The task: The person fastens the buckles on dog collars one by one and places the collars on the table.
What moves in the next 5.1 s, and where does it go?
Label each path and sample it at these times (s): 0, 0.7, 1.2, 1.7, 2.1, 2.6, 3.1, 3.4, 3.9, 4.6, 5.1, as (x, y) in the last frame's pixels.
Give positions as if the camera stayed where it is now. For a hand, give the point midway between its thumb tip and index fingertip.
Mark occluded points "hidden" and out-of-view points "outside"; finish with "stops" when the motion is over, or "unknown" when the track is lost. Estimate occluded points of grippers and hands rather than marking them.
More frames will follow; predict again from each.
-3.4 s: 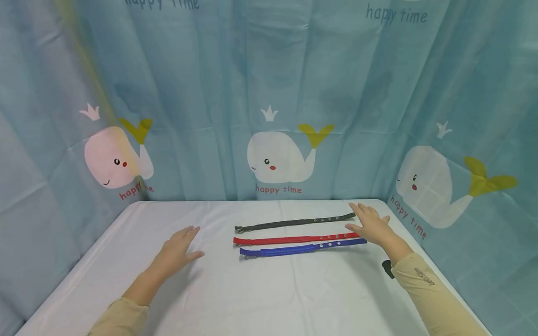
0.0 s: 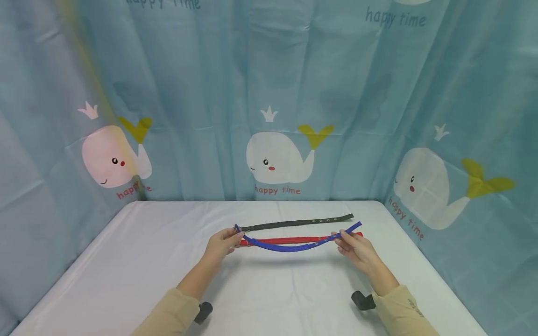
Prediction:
blue dog collar: (296, 248) (292, 248) (291, 247) (293, 253) (293, 255) (292, 256) (291, 259) (291, 261) (289, 262) stops
left hand: (236, 234) (231, 224) (231, 221) (235, 222) (237, 223) (239, 225) (244, 227) (248, 230) (254, 233) (259, 234) (259, 233)
right hand: (336, 233) (329, 225) (324, 224) (320, 220) (314, 222) (302, 229) (296, 232) (291, 234) (286, 237) stops

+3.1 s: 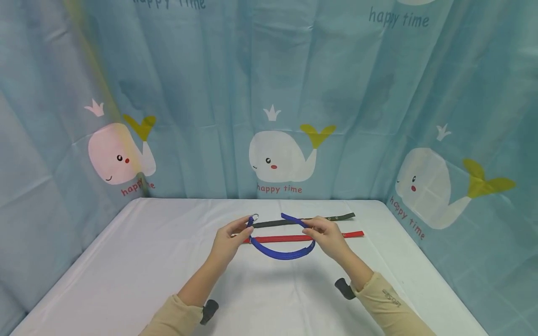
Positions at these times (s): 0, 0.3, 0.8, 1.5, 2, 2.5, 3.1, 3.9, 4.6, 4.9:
blue dog collar: (293, 256) (293, 258) (291, 259) (289, 258) (287, 259) (283, 259) (282, 264) (276, 260) (271, 258) (271, 262)
left hand: (247, 225) (250, 227) (256, 230) (262, 231) (262, 230) (261, 229) (265, 229) (265, 226) (272, 234) (273, 240)
right hand: (297, 229) (293, 232) (288, 234) (286, 233) (286, 233) (283, 235) (279, 235) (277, 238) (272, 219) (260, 226)

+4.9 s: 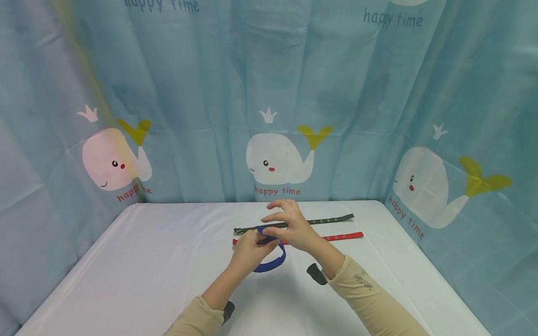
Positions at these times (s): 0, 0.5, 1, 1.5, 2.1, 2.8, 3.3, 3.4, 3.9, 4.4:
blue dog collar: (270, 266) (269, 270) (266, 274) (266, 272) (264, 261) (261, 259) (260, 264) stops
left hand: (272, 244) (271, 244) (271, 244) (271, 244) (262, 237) (262, 239) (261, 238) (260, 238) (260, 237) (263, 241)
right hand: (258, 229) (257, 231) (267, 212) (265, 223) (277, 211) (274, 238) (270, 235) (270, 234) (270, 238) (263, 229)

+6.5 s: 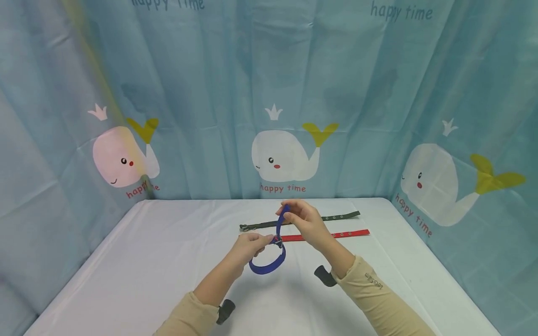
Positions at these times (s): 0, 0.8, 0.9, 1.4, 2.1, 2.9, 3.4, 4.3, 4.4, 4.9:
blue dog collar: (267, 269) (267, 266) (266, 265) (269, 268) (268, 266) (268, 265) (266, 267) (266, 263) (266, 262) (265, 253)
left hand: (264, 246) (267, 243) (267, 242) (267, 239) (267, 239) (269, 241) (268, 245) (264, 239) (264, 237) (265, 234)
right hand: (277, 211) (282, 209) (283, 209) (287, 207) (287, 208) (283, 210) (274, 216) (274, 222) (275, 221) (275, 228)

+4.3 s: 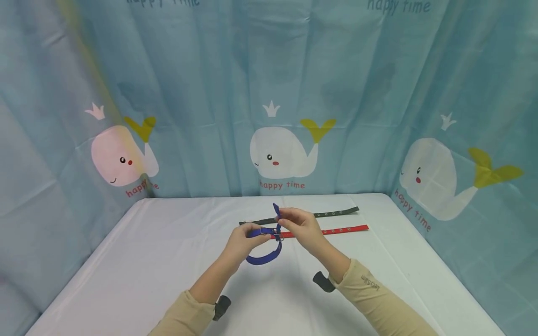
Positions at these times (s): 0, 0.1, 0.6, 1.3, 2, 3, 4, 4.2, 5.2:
blue dog collar: (264, 259) (264, 258) (263, 250) (263, 254) (260, 252) (262, 260) (249, 266) (238, 264) (206, 245)
left hand: (262, 236) (262, 234) (263, 231) (264, 233) (261, 231) (255, 229) (227, 239) (215, 246) (185, 241)
right hand: (272, 219) (272, 218) (273, 225) (274, 228) (270, 228) (270, 228) (256, 238) (244, 235) (211, 236)

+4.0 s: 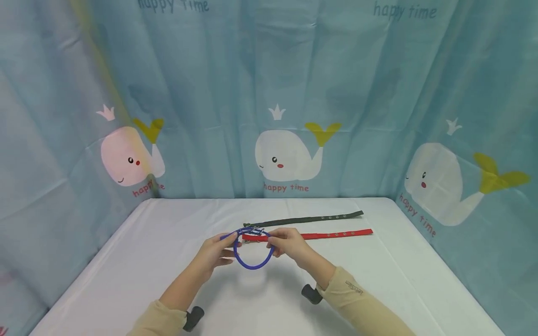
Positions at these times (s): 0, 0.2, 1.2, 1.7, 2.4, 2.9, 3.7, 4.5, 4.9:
blue dog collar: (254, 267) (243, 264) (210, 245) (208, 234) (213, 228) (214, 222) stops
left hand: (232, 239) (220, 246) (190, 241) (189, 231) (195, 227) (199, 225) (198, 227) (196, 231) (203, 232)
right hand: (261, 239) (249, 236) (216, 236) (211, 228) (216, 226) (223, 223) (237, 213) (258, 213) (273, 217)

